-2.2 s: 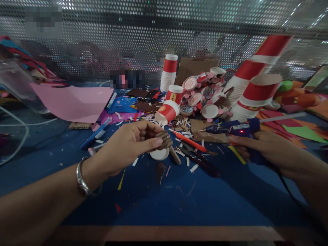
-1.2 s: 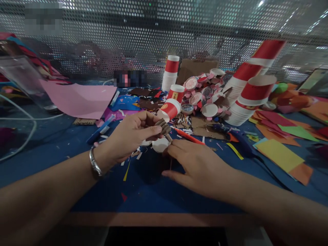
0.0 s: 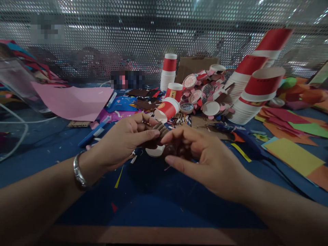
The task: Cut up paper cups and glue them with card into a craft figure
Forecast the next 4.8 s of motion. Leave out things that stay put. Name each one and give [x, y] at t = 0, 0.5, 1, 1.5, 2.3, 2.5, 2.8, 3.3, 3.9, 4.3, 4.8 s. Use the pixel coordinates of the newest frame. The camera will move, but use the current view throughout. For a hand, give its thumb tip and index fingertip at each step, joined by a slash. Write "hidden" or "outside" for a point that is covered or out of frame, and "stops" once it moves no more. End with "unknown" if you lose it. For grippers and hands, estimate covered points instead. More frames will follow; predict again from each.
small corrugated cardboard piece: [160, 131] [166, 139] [166, 144] [167, 144] hidden hidden hidden hidden hidden hidden [171, 138]
dark brown paper cutout: [171, 148] [180, 130] [178, 133] [178, 134] [176, 134] [175, 132] [174, 130] [173, 131] [172, 131] [173, 130] [165, 122]
left hand: [163, 132]/[158, 127] [171, 142]/[165, 137] [172, 147]/[166, 142] [176, 148]/[165, 144] [175, 144]/[164, 143] [173, 144]/[162, 143] [173, 143]/[163, 141] [174, 143]/[165, 140] [175, 141]/[168, 143] [175, 140]/[169, 145] [171, 133]/[162, 130]
right hand: [167, 160]/[163, 147] [175, 135]/[177, 135] [173, 139]/[175, 138] [172, 138]/[175, 139] [172, 139]/[176, 142] [171, 140]/[178, 144] [171, 141]/[175, 145] [171, 143]/[175, 147] [171, 143]/[176, 146] [171, 139]/[175, 142] [173, 137]/[175, 141]

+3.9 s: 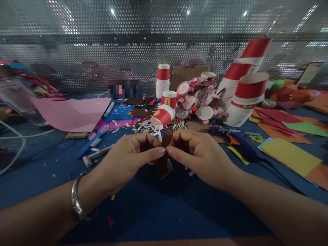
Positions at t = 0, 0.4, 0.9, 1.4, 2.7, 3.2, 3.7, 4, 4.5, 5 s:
small corrugated cardboard piece: hidden hidden [166, 145] [166, 143] [162, 142] [163, 141] [165, 135] [165, 135] [162, 142] [160, 153]
dark brown paper cutout: [167, 138] [167, 138] [160, 130] [160, 129] [154, 131] [150, 130] [153, 123] [153, 122] [149, 134] [144, 150]
white paper cup base: [153, 157] [153, 157] [153, 157] [153, 157] [153, 157] [153, 157] [153, 157] [153, 154] [152, 150] [156, 156]
left hand: [169, 148]/[163, 150] [169, 148]/[164, 153] [165, 141]/[157, 138] [166, 144]/[160, 139] [166, 145]/[160, 138] [166, 146]/[162, 135] [158, 136]/[157, 134] [155, 159]/[151, 141] [157, 162]/[158, 147] [158, 170]/[162, 146]
right hand: [166, 151]/[172, 153] [166, 147]/[170, 149] [168, 144]/[170, 148] [170, 141]/[174, 145] [166, 150]/[168, 141] [165, 147]/[170, 145] [169, 141]/[177, 144] [168, 141]/[177, 145] [164, 149]/[173, 150] [163, 156]/[169, 158]

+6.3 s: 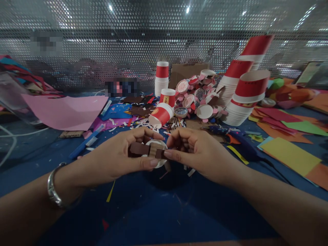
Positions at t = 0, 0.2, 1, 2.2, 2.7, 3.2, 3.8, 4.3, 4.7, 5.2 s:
small corrugated cardboard piece: [156, 152] [155, 148] [141, 116] [142, 119] [143, 119] [143, 127] hidden hidden hidden hidden
dark brown paper cutout: [139, 148] [137, 145] [120, 120] [123, 123] [123, 122] [129, 130] [135, 137] [135, 140] stops
white paper cup base: [156, 154] [153, 150] [128, 113] [130, 116] [132, 116] [137, 124] [140, 136] [143, 147] [141, 144] [142, 142]
white paper cup base: [133, 147] [133, 147] [133, 147] [133, 147] [148, 161] [153, 140] [155, 137] [154, 140] stops
left hand: [162, 162]/[164, 143] [161, 152]/[161, 138] [136, 120]/[130, 111] [138, 123]/[132, 113] [140, 122]/[134, 111] [149, 133]/[147, 121] [153, 153]/[156, 127] [157, 156]/[156, 135] [157, 158]/[154, 135] [156, 157]/[158, 134]
right hand: [163, 154]/[168, 152] [166, 154]/[167, 147] [160, 153]/[157, 154] [155, 151]/[152, 149] [146, 171]/[146, 152] [154, 151]/[150, 131] [157, 147]/[154, 126] [156, 150]/[151, 131] stops

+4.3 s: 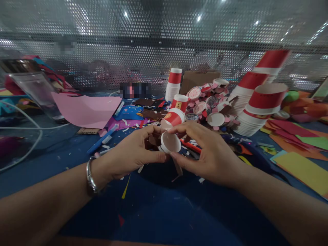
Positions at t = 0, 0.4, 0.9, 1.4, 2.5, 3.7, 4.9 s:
dark brown paper cutout: [153, 141] [154, 142] [155, 141] [156, 140] hidden hidden [172, 125]
white paper cup base: [162, 148] [161, 145] [161, 143] [161, 142] [162, 134] [171, 131] [167, 129]
white paper cup base: [171, 142] [171, 144] [171, 144] [171, 142] [169, 134] [177, 130] [176, 128]
left hand: [174, 158]/[172, 137] [174, 159]/[171, 137] [174, 158]/[175, 137] [176, 158]/[179, 132] [168, 149]/[171, 125] [172, 128]/[172, 127] [171, 129]/[169, 126]
right hand: [173, 153]/[169, 133] [173, 155]/[168, 134] [175, 154]/[169, 133] [176, 155]/[168, 133] [177, 140]/[177, 119] [170, 140]/[170, 126] [171, 140]/[169, 124]

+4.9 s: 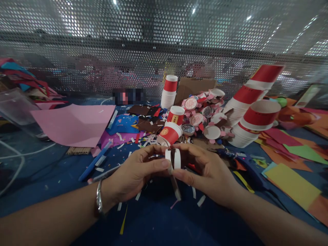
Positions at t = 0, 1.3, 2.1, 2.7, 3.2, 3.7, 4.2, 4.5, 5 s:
dark brown paper cutout: [173, 154] hidden [170, 153] [168, 152] [165, 155] [165, 155] [165, 155] [166, 156] [162, 157]
white paper cup base: [168, 159] [170, 162] [166, 161] [165, 160] [165, 164] [165, 163] [164, 163] [165, 164] [161, 165]
white paper cup base: [177, 159] [176, 162] [173, 161] [172, 161] [170, 163] stops
left hand: [172, 162]/[169, 153] [172, 160]/[170, 158] [172, 166]/[168, 155] [167, 164]/[162, 171] [170, 167]/[162, 178] [168, 163]/[162, 177] [167, 163]/[163, 177] [169, 167]/[166, 182] [168, 166]/[166, 171]

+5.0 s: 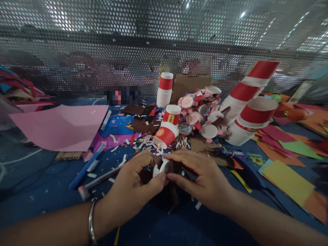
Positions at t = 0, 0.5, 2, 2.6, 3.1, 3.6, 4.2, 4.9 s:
dark brown paper cutout: [158, 161] [160, 164] [156, 160] [158, 179] [164, 189] hidden hidden hidden
white paper cup base: [156, 170] [159, 175] [162, 166] [164, 170] [165, 172] [166, 173] [169, 170] [166, 166]
white paper cup base: [166, 169] [169, 174] [172, 164] [173, 172] [172, 174] [174, 172] [176, 169] [173, 166]
left hand: [164, 171]/[162, 176] [168, 176]/[162, 180] [173, 175]/[165, 170] [178, 190]/[172, 184] [174, 190]/[164, 190] [168, 187]/[170, 185] [173, 195]/[169, 185] [166, 162]/[165, 171]
right hand: [168, 175]/[161, 157] [178, 166]/[169, 162] [174, 162]/[171, 153] [175, 170]/[165, 158] [177, 174]/[165, 154] [175, 175]/[168, 143] [176, 172]/[170, 143] [172, 170]/[169, 144]

